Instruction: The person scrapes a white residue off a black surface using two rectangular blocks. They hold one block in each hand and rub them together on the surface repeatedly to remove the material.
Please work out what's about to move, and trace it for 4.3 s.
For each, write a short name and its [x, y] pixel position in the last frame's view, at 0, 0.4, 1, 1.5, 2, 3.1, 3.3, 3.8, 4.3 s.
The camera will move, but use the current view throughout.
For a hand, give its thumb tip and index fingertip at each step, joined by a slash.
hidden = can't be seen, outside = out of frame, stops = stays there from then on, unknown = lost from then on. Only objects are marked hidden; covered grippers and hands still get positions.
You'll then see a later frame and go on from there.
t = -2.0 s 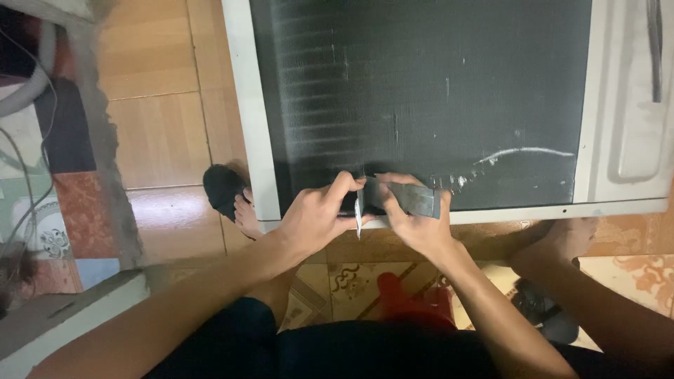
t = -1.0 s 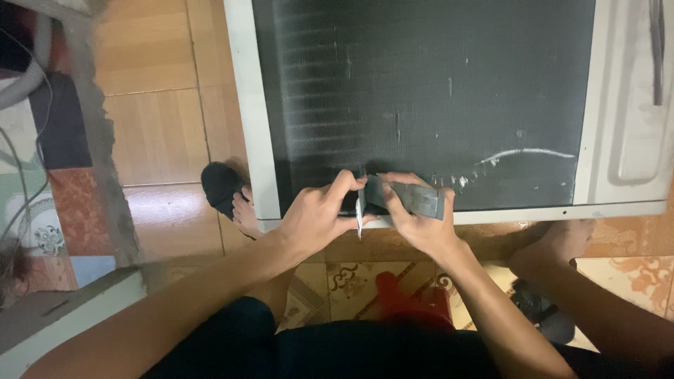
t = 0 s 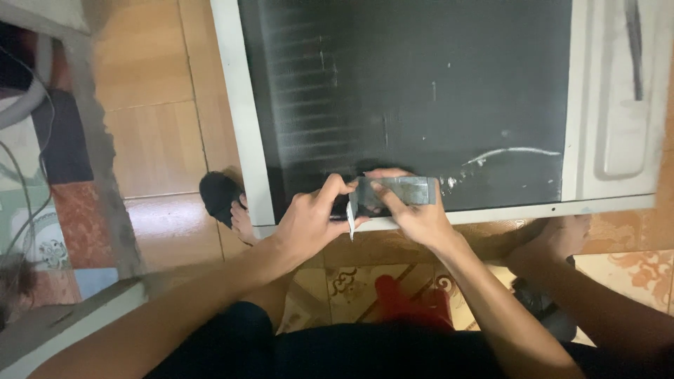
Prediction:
metal strip with white end and blue mark: [352, 210] [354, 204] [337, 213] [334, 201] [315, 202] [321, 219] [323, 218] [327, 211] [327, 214]
worn gray metal strip: [397, 192] [491, 155] [425, 148] [425, 148] [425, 148] [494, 99] [492, 101] [480, 107] [490, 113]
left hand: [361, 218]/[347, 191] [359, 217]/[347, 186] [355, 216]/[337, 189] [350, 219]/[327, 188] [341, 221]/[314, 189] [344, 235]/[320, 196] [346, 235]/[328, 195] [348, 225]/[330, 188] [348, 227]/[334, 194]
right hand: [380, 189]/[372, 181] [464, 141]/[479, 133] [392, 209]/[411, 149] [417, 176]/[433, 143] [416, 170]/[443, 131] [492, 93]/[507, 98] [468, 92]/[483, 110] [467, 116]/[468, 141] [463, 116]/[465, 139]

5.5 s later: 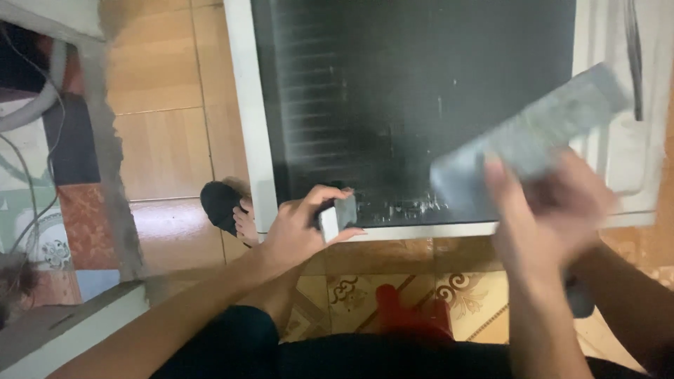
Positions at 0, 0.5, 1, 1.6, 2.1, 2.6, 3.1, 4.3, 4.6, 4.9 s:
metal strip with white end and blue mark: [337, 218] [323, 238] [310, 244] [338, 224] [342, 225] [347, 225] stops
worn gray metal strip: [530, 137] hidden hidden [431, 220] [423, 216] [401, 218] [392, 216] [390, 214] stops
left hand: [358, 236]/[340, 196] [343, 260]/[325, 223] [333, 259]/[316, 220] [353, 241]/[343, 207] [360, 237]/[347, 206] [360, 236]/[351, 207] [356, 237]/[352, 205] stops
right hand: [498, 174]/[513, 161] outside unknown

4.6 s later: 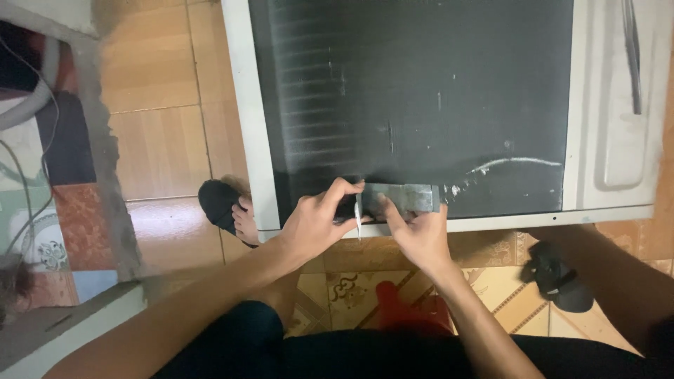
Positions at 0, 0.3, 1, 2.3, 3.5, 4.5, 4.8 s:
worn gray metal strip: [400, 198] [402, 195] [420, 193] [408, 193] [407, 190] [435, 182] [434, 182]
right hand: [381, 196]/[384, 218] [386, 196]/[385, 204] [402, 192]/[400, 202] [391, 191]/[393, 207] [390, 188]/[394, 212] [416, 173]/[416, 197] [415, 176]/[415, 200]

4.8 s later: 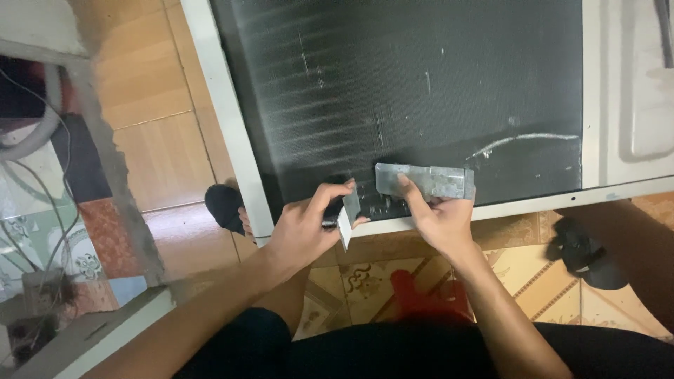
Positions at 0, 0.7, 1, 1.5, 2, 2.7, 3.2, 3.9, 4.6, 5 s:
metal strip with white end and blue mark: [348, 217] [346, 215] [348, 213] [351, 219] [355, 215] [354, 214] [355, 220] [296, 191] [330, 214] [334, 212]
worn gray metal strip: [424, 181] [419, 182] [406, 190] [397, 195] [400, 192] [414, 184] [438, 173] stops
left hand: [360, 216]/[349, 189] [362, 217]/[348, 187] [359, 215]/[353, 184] [360, 215]/[359, 184] [359, 217]/[360, 181] [355, 214]/[355, 184] [375, 231]/[376, 186] [295, 163]/[313, 170] [368, 228]/[338, 214] [367, 220]/[339, 212]
right hand: [404, 175]/[406, 201] [405, 177]/[402, 200] [389, 188]/[394, 207] [377, 189]/[394, 217] [382, 188]/[389, 217] [396, 186]/[395, 196] [410, 169]/[413, 167] [421, 169]/[426, 162] [420, 169]/[430, 157] [407, 168]/[415, 162]

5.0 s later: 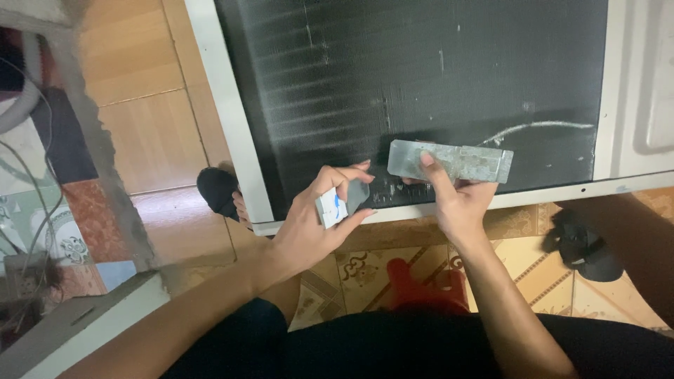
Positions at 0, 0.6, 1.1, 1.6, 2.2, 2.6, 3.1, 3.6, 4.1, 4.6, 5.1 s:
metal strip with white end and blue mark: [341, 202] [342, 203] [341, 206] [355, 197] [356, 202] stops
worn gray metal strip: [450, 162] [450, 163] [449, 163] [448, 164] [417, 178] [416, 180] [411, 184] [412, 183] [413, 183] [413, 178] [436, 182]
left hand: [375, 211]/[347, 202] [375, 211]/[350, 202] [372, 205]/[349, 203] [378, 200]/[361, 186] stops
right hand: [417, 159]/[426, 153] [418, 159]/[427, 151] [419, 160]/[428, 152] [418, 160]/[424, 158] [397, 180]/[404, 195] [396, 177]/[402, 196] [392, 179]/[398, 203] [395, 179]/[400, 205] [397, 174]/[409, 211] [394, 174]/[399, 202] [416, 179]/[416, 187]

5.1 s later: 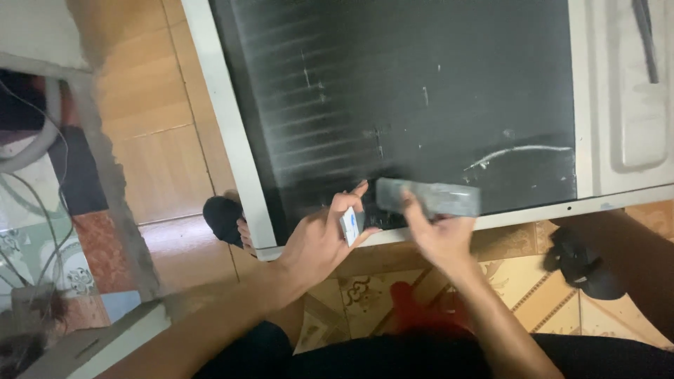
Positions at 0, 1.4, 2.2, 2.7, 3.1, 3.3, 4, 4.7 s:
metal strip with white end and blue mark: [352, 223] [290, 228] [320, 246] [309, 227] [338, 239] [340, 237] [346, 235] [361, 234]
worn gray metal strip: [428, 198] [462, 191] [462, 190] [461, 189] [460, 190] [459, 189] [458, 191] [436, 196]
left hand: [372, 227]/[356, 208] [316, 226]/[301, 232] [337, 230]/[356, 221] [351, 241]/[331, 217] [363, 252]/[354, 226] [362, 246]/[356, 222] [365, 244]/[359, 220] [372, 238]/[369, 213]
right hand: [408, 196]/[408, 204] [428, 181]/[445, 184] [433, 177]/[437, 171] [431, 173]/[436, 171] [430, 176]/[433, 173] [430, 176]/[432, 174] [429, 178]/[431, 176] [406, 196]/[409, 186]

